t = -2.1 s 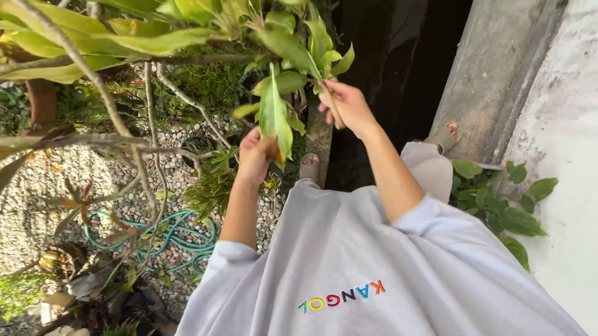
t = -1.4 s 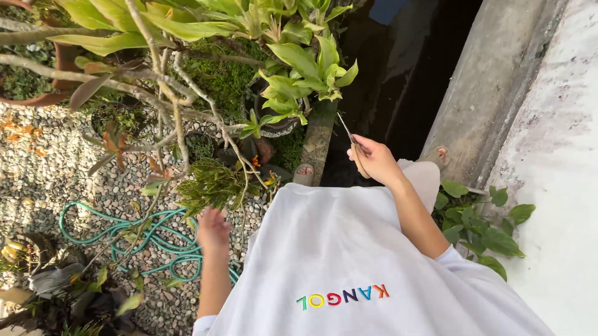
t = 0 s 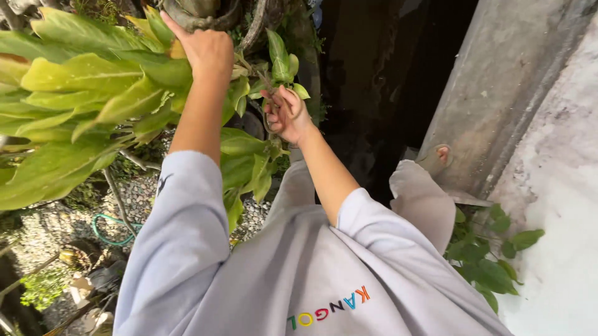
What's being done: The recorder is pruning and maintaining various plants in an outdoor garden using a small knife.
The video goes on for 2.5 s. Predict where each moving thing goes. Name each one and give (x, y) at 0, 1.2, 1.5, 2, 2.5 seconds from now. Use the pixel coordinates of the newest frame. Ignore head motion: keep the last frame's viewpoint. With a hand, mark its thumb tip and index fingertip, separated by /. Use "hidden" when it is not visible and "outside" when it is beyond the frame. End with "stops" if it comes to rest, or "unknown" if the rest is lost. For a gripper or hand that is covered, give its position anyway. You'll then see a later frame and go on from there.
metal scissors with tan handles: (274, 95) (344, 109) (395, 139) (358, 129) (376, 155)
broad light green leaf: hidden (294, 71) (313, 176) hidden hidden
left hand: (215, 45)/(215, 54) (271, 28)/(310, 20) (297, 164)/(300, 141) outside (239, 260)/(244, 256)
right hand: (282, 86)/(263, 94) (354, 109)/(336, 102) (410, 133)/(389, 124) (365, 122)/(352, 121) (370, 150)/(371, 142)

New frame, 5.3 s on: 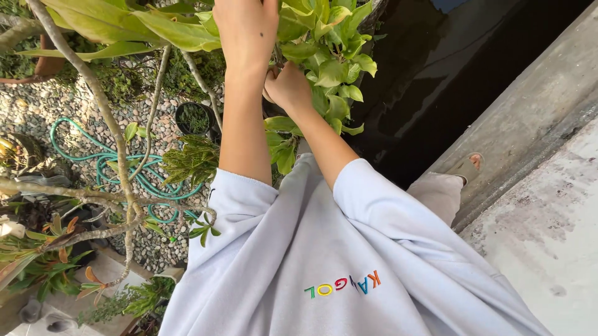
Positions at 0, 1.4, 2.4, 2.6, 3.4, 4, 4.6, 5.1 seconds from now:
metal scissors with tan handles: hidden (295, 155) (203, 101) (191, 89) (190, 83) (199, 95) (199, 90) (201, 76)
left hand: outside (171, 175)/(177, 174) (172, 31)/(181, 28) (185, 42)/(193, 44) (200, 56)/(206, 50) (222, 54)/(226, 50) (216, 55)/(219, 48) (205, 61)/(212, 59)
right hand: (269, 71)/(286, 70) (291, 165)/(291, 145) (187, 92)/(198, 102) (180, 81)/(186, 93) (177, 64)/(185, 79) (187, 72)/(194, 88) (186, 75)/(194, 87) (180, 59)/(190, 73)

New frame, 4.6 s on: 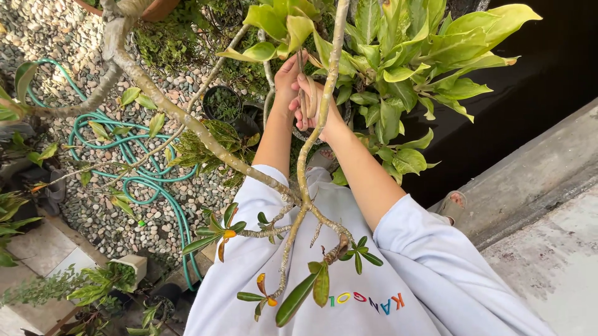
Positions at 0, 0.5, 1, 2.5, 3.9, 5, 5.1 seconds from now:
metal scissors with tan handles: (304, 93) (308, 81) (306, 78) (362, 175) (374, 180) (362, 175) (357, 178)
green leaf with a pale yellow edge: hidden hidden hidden hidden hidden (239, 162) (230, 174)
left hand: (301, 59)/(304, 52) (297, 63)/(306, 64) (292, 72)/(298, 68) (300, 49)/(304, 37) (210, 111)/(191, 83) (268, 139)/(251, 132) (265, 147)/(261, 143)
right hand: (303, 76)/(295, 89) (298, 59)/(295, 74) (300, 75)/(299, 93) (359, 176)/(349, 168) (373, 180)/(361, 170) (356, 186)/(351, 173) (351, 188)/(348, 176)

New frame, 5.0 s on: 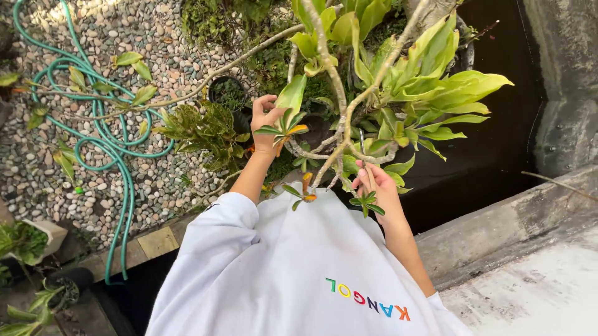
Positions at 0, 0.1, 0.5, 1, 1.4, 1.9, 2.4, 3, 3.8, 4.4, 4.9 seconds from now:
metal scissors with tan handles: (366, 163) (361, 165) (346, 148) (340, 137) (336, 130) (331, 121) (352, 150) (339, 130) (339, 126) (340, 123) (349, 123)
green leaf with a pale yellow edge: (291, 98) (287, 99) (282, 107) (277, 117) (278, 123) (102, 87) (53, 76) hidden hidden hidden hidden
long pale green leaf: hidden hidden hidden hidden hidden hidden hidden (295, 125) (294, 130) (146, 90) (146, 90)
left hand: (291, 112)/(279, 100) (289, 116)/(289, 110) (291, 125)/(292, 115) (285, 126)/(283, 117) (286, 134)/(291, 129) (157, 110)/(116, 118) (345, 51)/(335, 9) (290, 125)/(295, 128) (290, 141)/(293, 129) (245, 94)/(243, 81) (341, 21)/(315, 36)
right hand: (360, 171)/(355, 162) (356, 171)/(352, 163) (344, 151)/(339, 148) (318, 97)/(315, 106) (322, 99)/(320, 102) (327, 129)/(326, 121) (348, 140)/(343, 136) (330, 116)/(328, 124) (314, 103)/(315, 110) (334, 119)/(330, 123) (346, 104)/(341, 114)

